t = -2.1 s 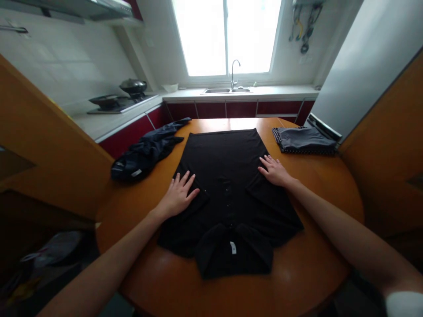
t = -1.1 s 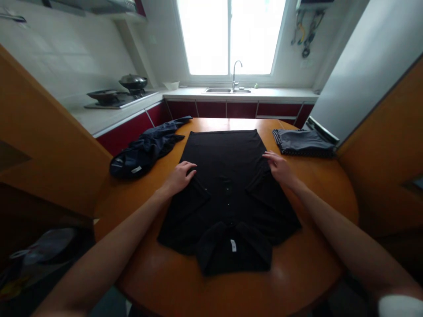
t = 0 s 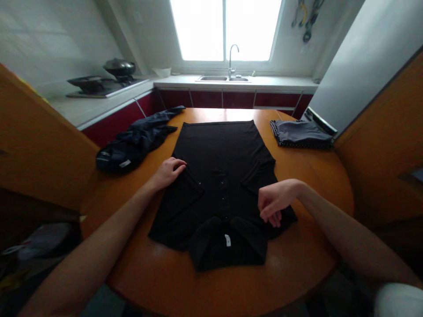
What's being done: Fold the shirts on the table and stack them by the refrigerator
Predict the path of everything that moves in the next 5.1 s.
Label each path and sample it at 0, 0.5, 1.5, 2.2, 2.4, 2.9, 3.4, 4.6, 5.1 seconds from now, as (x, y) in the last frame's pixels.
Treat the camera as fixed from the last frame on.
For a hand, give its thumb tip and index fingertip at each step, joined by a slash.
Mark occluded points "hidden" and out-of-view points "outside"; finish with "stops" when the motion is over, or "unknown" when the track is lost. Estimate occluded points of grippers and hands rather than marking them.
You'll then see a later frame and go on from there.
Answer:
left hand: (186, 166)/(186, 166) (184, 166)/(180, 166) (202, 178)/(197, 165) (189, 169)/(189, 161) (190, 168)/(188, 160) (197, 174)/(195, 164) (198, 174)/(197, 164) (213, 221)/(218, 210) (212, 220)/(209, 221)
right hand: (261, 221)/(271, 224) (245, 176)/(248, 180) (245, 170)/(251, 159) (265, 159)/(268, 153) (265, 155)/(269, 150) (246, 168)/(248, 159) (247, 168)/(248, 158) (236, 219)/(234, 218) (242, 222)/(239, 222)

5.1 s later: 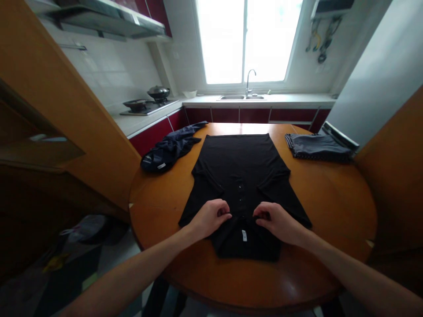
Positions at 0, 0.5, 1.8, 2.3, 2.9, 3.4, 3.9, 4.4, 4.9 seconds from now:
left hand: (231, 216)/(228, 217) (229, 216)/(228, 223) (228, 275)/(240, 223) (220, 268)/(235, 234) (221, 246)/(231, 235) (224, 217)/(225, 218) (223, 209)/(224, 199) (240, 244)/(247, 212) (229, 237)/(235, 207)
right hand: (258, 221)/(255, 220) (260, 223)/(258, 230) (261, 257)/(248, 221) (272, 272)/(255, 229) (272, 241)/(262, 234) (264, 215)/(259, 210) (264, 208)/(265, 202) (249, 241)/(242, 209) (265, 235)/(259, 207)

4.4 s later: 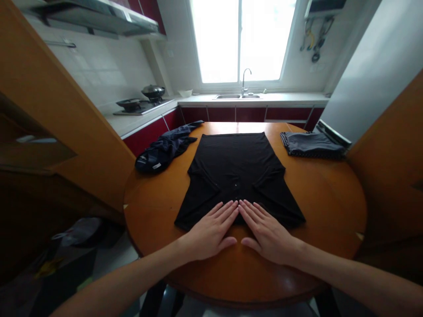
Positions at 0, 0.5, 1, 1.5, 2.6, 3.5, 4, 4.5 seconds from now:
black polo shirt: (237, 180) (237, 180) (237, 180) (237, 179) (237, 180) (236, 177) (236, 176) (237, 169)
left hand: (236, 241)/(243, 209) (225, 235)/(230, 206) (223, 231)/(230, 207) (213, 210)/(215, 203) (231, 233)/(237, 205) (222, 216)/(233, 207) (220, 212)/(228, 207) (220, 188)/(220, 190)
right hand: (244, 238)/(238, 207) (260, 232)/(254, 205) (258, 228)/(253, 204) (267, 207)/(263, 201) (251, 227)/(245, 204) (258, 223)/(249, 207) (270, 209)/(257, 207) (259, 186)/(259, 186)

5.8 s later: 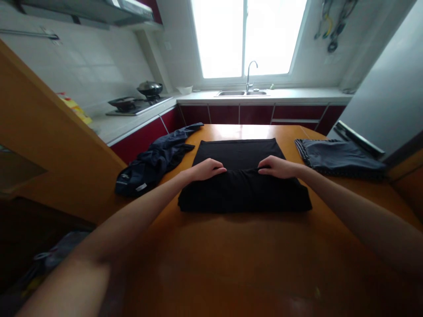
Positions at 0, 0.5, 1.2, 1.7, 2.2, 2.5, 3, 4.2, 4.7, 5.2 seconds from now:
left hand: (227, 171)/(221, 177) (220, 165)/(217, 168) (206, 172)/(204, 176) (215, 168)/(216, 162) (227, 177)/(231, 171) (221, 169)/(219, 171) (223, 163)/(222, 159) (213, 159)/(211, 161) (243, 175)/(242, 164) (222, 172)/(216, 163)
right hand: (257, 173)/(262, 176) (255, 168)/(256, 171) (274, 165)/(275, 172) (274, 163)/(273, 162) (256, 173)/(253, 166) (259, 166)/(259, 168) (260, 161)/(260, 161) (266, 158)/(269, 160) (243, 172)/(243, 162) (260, 167)/(265, 160)

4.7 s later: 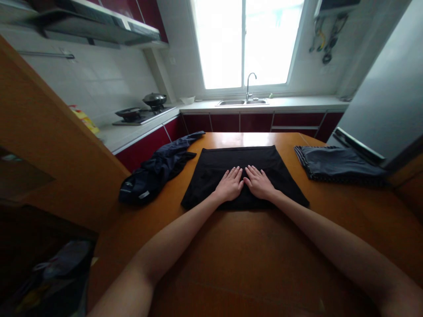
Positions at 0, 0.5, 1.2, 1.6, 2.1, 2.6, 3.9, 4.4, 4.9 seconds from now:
black polo shirt: (243, 176) (243, 176) (243, 176) (243, 176) (243, 189) (244, 217) stops
left hand: (243, 182)/(242, 170) (223, 179)/(217, 170) (242, 202)/(244, 186) (206, 215)/(212, 197) (182, 220)/(201, 214) (222, 198)/(225, 194) (242, 250)/(258, 229) (214, 211)/(215, 202) (206, 205)/(199, 213)
right hand: (244, 179)/(244, 169) (261, 173)/(265, 166) (244, 197)/(242, 183) (270, 207)/(265, 190) (301, 222)/(284, 216) (264, 199)/(258, 196) (249, 236)/(239, 207) (278, 211)/(272, 200) (280, 201)/(284, 209)

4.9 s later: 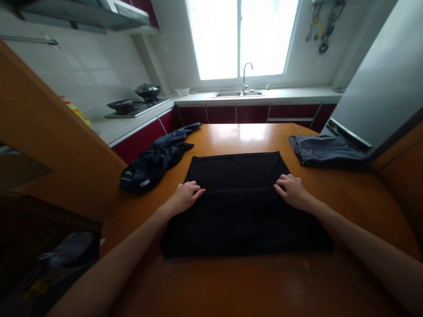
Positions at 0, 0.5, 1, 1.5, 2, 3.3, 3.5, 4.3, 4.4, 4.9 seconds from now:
left hand: (205, 191)/(198, 199) (224, 214)/(231, 193) (188, 174)/(191, 172) (206, 193)/(204, 193) (205, 188)/(202, 190) (216, 197)/(217, 182) (232, 213)/(237, 193) (197, 243)/(204, 216) (191, 243)/(201, 217) (201, 163)/(197, 157)
right hand: (274, 185)/(277, 192) (258, 210)/(248, 191) (281, 178)/(277, 174) (274, 187)/(276, 189) (275, 180)/(277, 183) (278, 184)/(278, 173) (256, 206)/(250, 184) (290, 233)/(287, 207) (291, 239)/(287, 213) (277, 160)/(276, 156)

